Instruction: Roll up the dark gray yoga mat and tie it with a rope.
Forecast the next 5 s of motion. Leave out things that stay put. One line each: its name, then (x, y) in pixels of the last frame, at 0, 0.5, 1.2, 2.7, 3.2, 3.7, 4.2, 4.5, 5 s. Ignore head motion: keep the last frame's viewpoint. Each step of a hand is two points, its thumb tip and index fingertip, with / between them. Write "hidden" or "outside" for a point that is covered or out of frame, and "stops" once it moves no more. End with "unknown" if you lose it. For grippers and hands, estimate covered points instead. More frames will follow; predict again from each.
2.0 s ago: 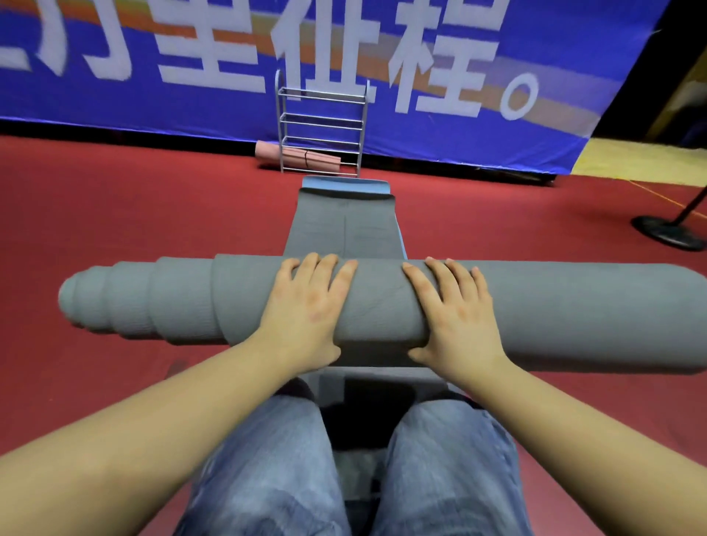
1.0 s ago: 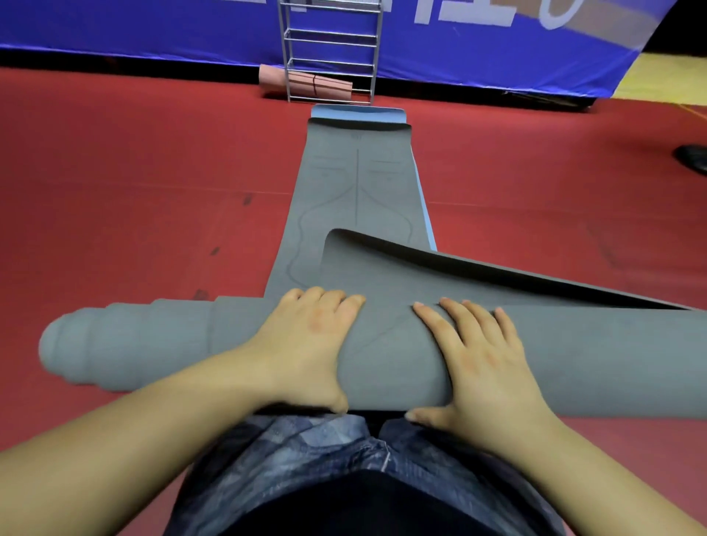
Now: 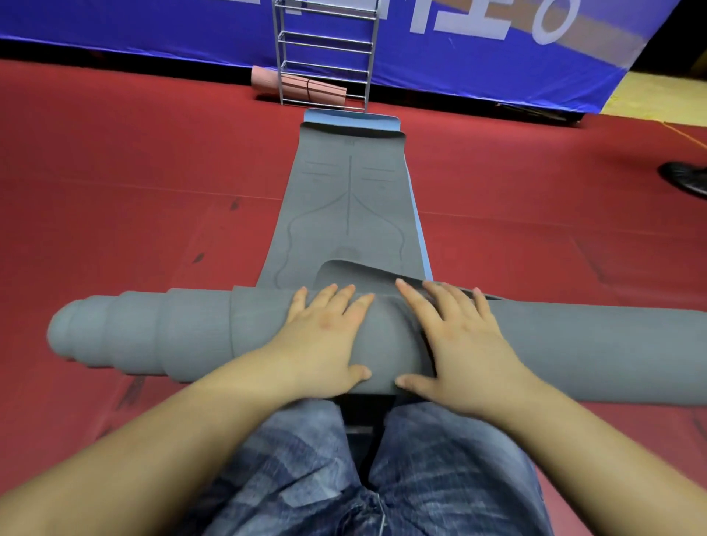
dark gray rolled yoga mat: (392, 343) (387, 321) (377, 300) (389, 365) (384, 339) (387, 316) (384, 299) (383, 301) (439, 231)
left hand: (373, 366)/(372, 282) (374, 357)/(359, 271) (351, 340)/(351, 254) (346, 407)/(360, 317) (370, 379)/(359, 280) (372, 346)/(367, 257) (363, 326)/(362, 259) (361, 328)/(362, 260) (396, 273)/(395, 188)
right hand: (390, 384)/(401, 271) (387, 354)/(385, 263) (374, 322)/(376, 252) (415, 431)/(387, 297) (380, 353)/(378, 273) (384, 355)/(374, 264) (360, 318)/(377, 328) (386, 293)/(364, 325) (421, 240)/(409, 246)

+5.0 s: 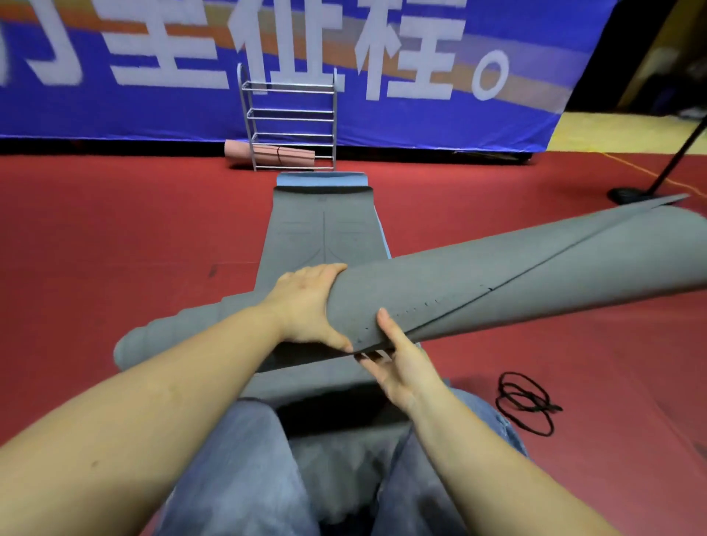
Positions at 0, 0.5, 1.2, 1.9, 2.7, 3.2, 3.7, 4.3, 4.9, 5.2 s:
dark gray rolled yoga mat: (392, 301) (516, 147) (379, 187) (340, 232) (357, 234) (351, 234) (331, 229) (330, 218) (332, 213) (322, 203)
left hand: (355, 347)/(347, 263) (475, 281)/(430, 178) (388, 228)/(339, 195) (355, 267)/(309, 245) (345, 236)/(321, 224) (373, 241)/(318, 203) (346, 244)/(293, 206) (341, 215)/(284, 173) (340, 214)/(292, 176) (345, 223)/(294, 188)
right hand: (373, 314)/(368, 315) (450, 239)/(498, 216) (355, 268)/(380, 237) (340, 286)/(355, 259) (333, 253)/(390, 214) (330, 263)/(383, 216) (327, 243)/(375, 185) (323, 182)/(365, 138) outside (266, 108)/(301, 52)

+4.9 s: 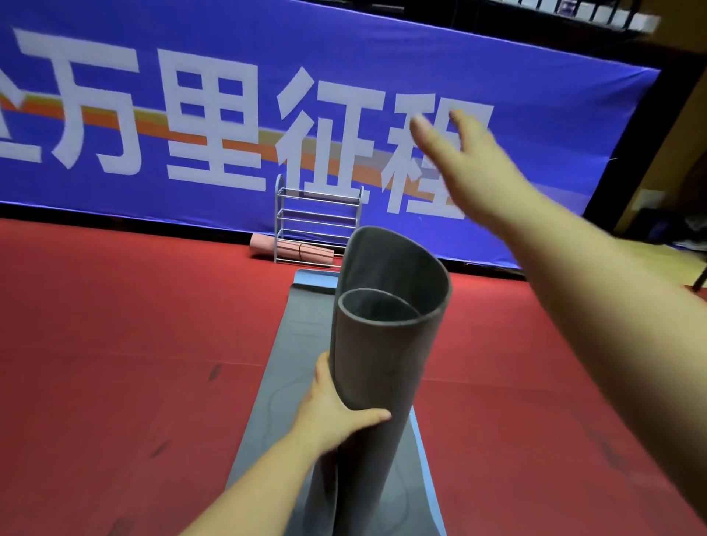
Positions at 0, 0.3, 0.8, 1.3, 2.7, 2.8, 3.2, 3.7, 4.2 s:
dark gray rolled yoga mat: (376, 403) (370, 404) (364, 402) (403, 416) (704, 534) outside outside outside outside
left hand: (387, 412)/(335, 348) (392, 424)/(334, 361) (381, 412)/(325, 359) (425, 405)/(366, 346) outside/(637, 457) outside/(626, 473) outside/(615, 493) outside/(622, 488) outside/(660, 454)
right hand: (419, 109)/(463, 87) (329, 312)/(364, 247) (332, 299)/(359, 240) (459, 289)/(448, 279) outside (693, 425)/outside outside (688, 453)/outside (698, 437)/outside

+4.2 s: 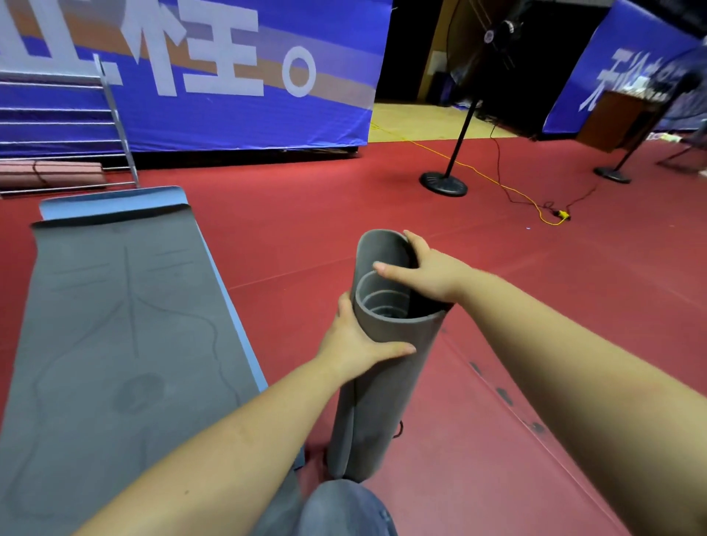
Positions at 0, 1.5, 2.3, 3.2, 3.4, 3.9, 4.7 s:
dark gray rolled yoga mat: (381, 370) (383, 406) (389, 404) (382, 418) (361, 417) (130, 379) (136, 505)
left hand: (415, 351)/(362, 292) (412, 405)/(360, 352) (420, 398)/(370, 342) (404, 408)/(356, 354) (383, 387)/(335, 335) (173, 354)/(52, 216) (251, 442)/(218, 388)
right hand: (375, 268)/(404, 232) (389, 353)/(432, 307) (361, 345)/(384, 299) (407, 360)/(415, 352) (397, 349)/(395, 329) (217, 226)/(214, 224) (260, 422)/(251, 428)

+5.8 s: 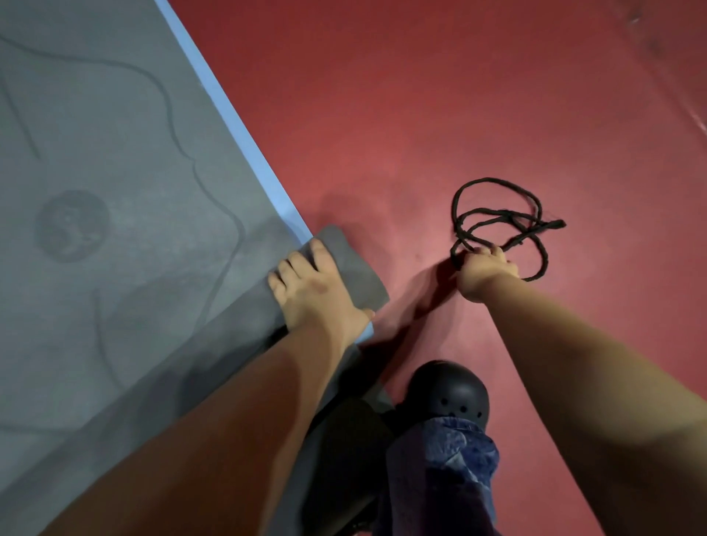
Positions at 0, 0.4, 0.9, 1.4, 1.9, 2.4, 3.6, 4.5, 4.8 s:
dark gray rolled yoga mat: (166, 398) (165, 395) (165, 397) (150, 430) outside hidden hidden hidden hidden
black rope loop: (496, 212) (495, 210) (493, 217) (471, 244) (543, 219) hidden hidden hidden hidden
black rope loop: (506, 241) (511, 243) (506, 247) (493, 291) hidden hidden hidden hidden hidden
left hand: (373, 308)/(310, 240) (375, 310)/(311, 242) (372, 307)/(314, 240) (376, 330)/(311, 254) (313, 479)/(111, 346) unknown
right hand: (473, 271)/(468, 248) (474, 262)/(467, 238) (457, 270)/(464, 248) (459, 282)/(464, 257) (595, 271)/(647, 190) unknown

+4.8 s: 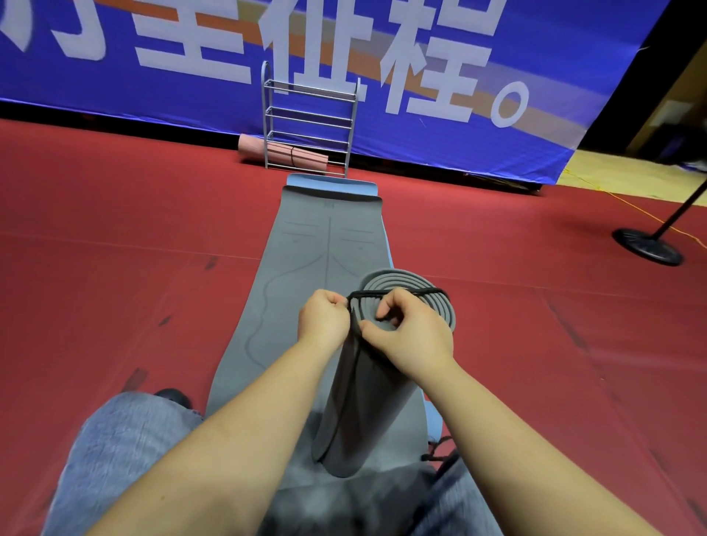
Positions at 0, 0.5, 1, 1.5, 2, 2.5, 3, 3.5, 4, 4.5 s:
dark gray rolled yoga mat: (373, 389) (376, 389) (373, 387) (375, 394) (375, 392) (356, 381) (353, 379) (367, 366) stops
black rope loop: (392, 294) (396, 290) (385, 289) (412, 302) (403, 352) (369, 344) (362, 337) (383, 332) (367, 341) (365, 354)
left hand: (337, 301)/(344, 300) (359, 291)/(360, 303) (377, 301)/(347, 299) (378, 308)/(351, 304) (375, 299)/(348, 295) (344, 284)/(317, 285) (321, 257)/(316, 295) (341, 296)/(340, 302) (326, 320)/(325, 325) (326, 336)/(326, 340)
right hand: (363, 322)/(384, 319) (363, 315)/(395, 298) (395, 304)/(391, 288) (384, 260)/(396, 269) (405, 268)/(415, 292) (409, 303)/(415, 315) (403, 309)/(407, 330) (428, 315)/(430, 326) (411, 327)/(414, 337) (401, 350)/(403, 355)

